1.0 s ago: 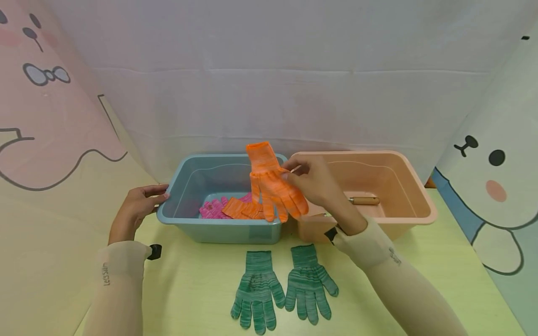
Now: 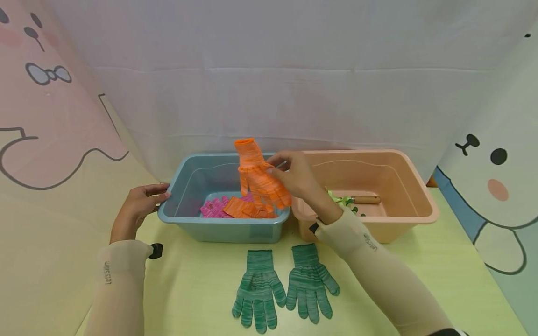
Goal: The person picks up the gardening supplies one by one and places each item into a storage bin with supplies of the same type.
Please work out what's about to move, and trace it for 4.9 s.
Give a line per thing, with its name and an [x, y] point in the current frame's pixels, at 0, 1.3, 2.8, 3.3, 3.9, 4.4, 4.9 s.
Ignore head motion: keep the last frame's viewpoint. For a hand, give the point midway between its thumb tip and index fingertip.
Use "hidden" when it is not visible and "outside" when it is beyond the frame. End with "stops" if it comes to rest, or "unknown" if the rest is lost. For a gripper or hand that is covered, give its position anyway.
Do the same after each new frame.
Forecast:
orange knit glove: [258, 175] [253, 207] stops
right hand: [265, 168] [280, 180] [318, 228] [322, 248] [324, 257] [323, 262] [316, 265]

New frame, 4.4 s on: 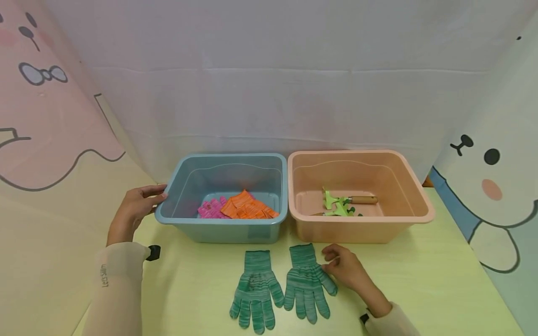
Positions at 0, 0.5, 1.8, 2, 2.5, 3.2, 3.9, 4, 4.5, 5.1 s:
green knit glove: [306, 277] [306, 277] [309, 284] [309, 284] [308, 282] [309, 275] [303, 265] [303, 264] [300, 260] [295, 255]
right hand: [320, 261] [314, 264] [315, 269] [314, 269] [311, 269] [307, 265] [302, 258] [301, 257] [300, 254] [297, 247]

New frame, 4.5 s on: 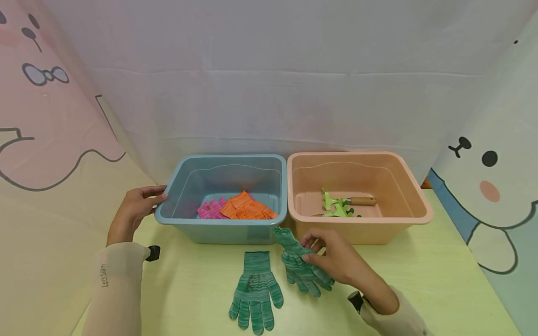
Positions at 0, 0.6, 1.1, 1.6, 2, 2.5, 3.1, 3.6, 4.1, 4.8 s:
green knit glove: [299, 260] [294, 255] [289, 245] [283, 234] [280, 224] [277, 213] [271, 201] [265, 181] [262, 172] [260, 170]
right hand: [299, 254] [296, 248] [292, 240] [287, 228] [285, 217] [283, 205] [277, 192] [270, 172] [264, 162] [260, 157]

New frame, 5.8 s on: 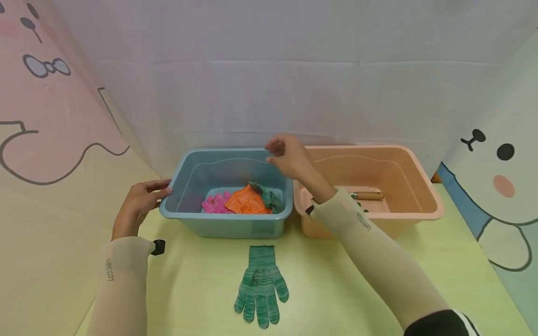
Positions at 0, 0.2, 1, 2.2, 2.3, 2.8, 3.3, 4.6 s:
right hand: [265, 155] [268, 160] [289, 209] [286, 253] [285, 254] [278, 264] [273, 267] [279, 270]

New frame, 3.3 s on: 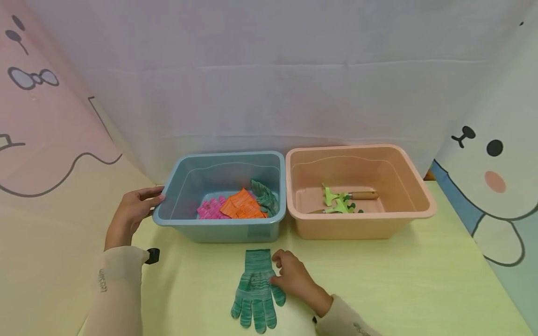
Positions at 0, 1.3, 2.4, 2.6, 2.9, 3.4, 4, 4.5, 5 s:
green knit glove with dark print: [258, 283] [263, 286] [270, 289] [270, 289] [270, 286] [270, 280] [268, 272] [264, 262] [261, 251]
right hand: [269, 270] [275, 273] [276, 277] [275, 275] [275, 273] [273, 270] [269, 266] [267, 258] [266, 245]

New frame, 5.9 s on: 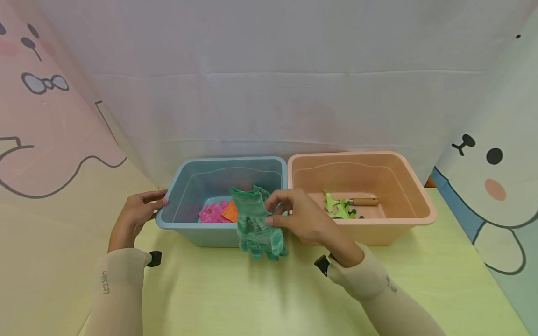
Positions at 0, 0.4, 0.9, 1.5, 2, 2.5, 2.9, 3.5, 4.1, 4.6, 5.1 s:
green knit glove with dark print: [256, 222] [255, 209] [254, 196] [252, 181] [252, 172] [250, 170] [248, 172] [243, 184] [247, 213] stops
right hand: [264, 218] [262, 203] [261, 188] [259, 174] [259, 166] [257, 163] [253, 164] [246, 174] [260, 174] [286, 172] [314, 171]

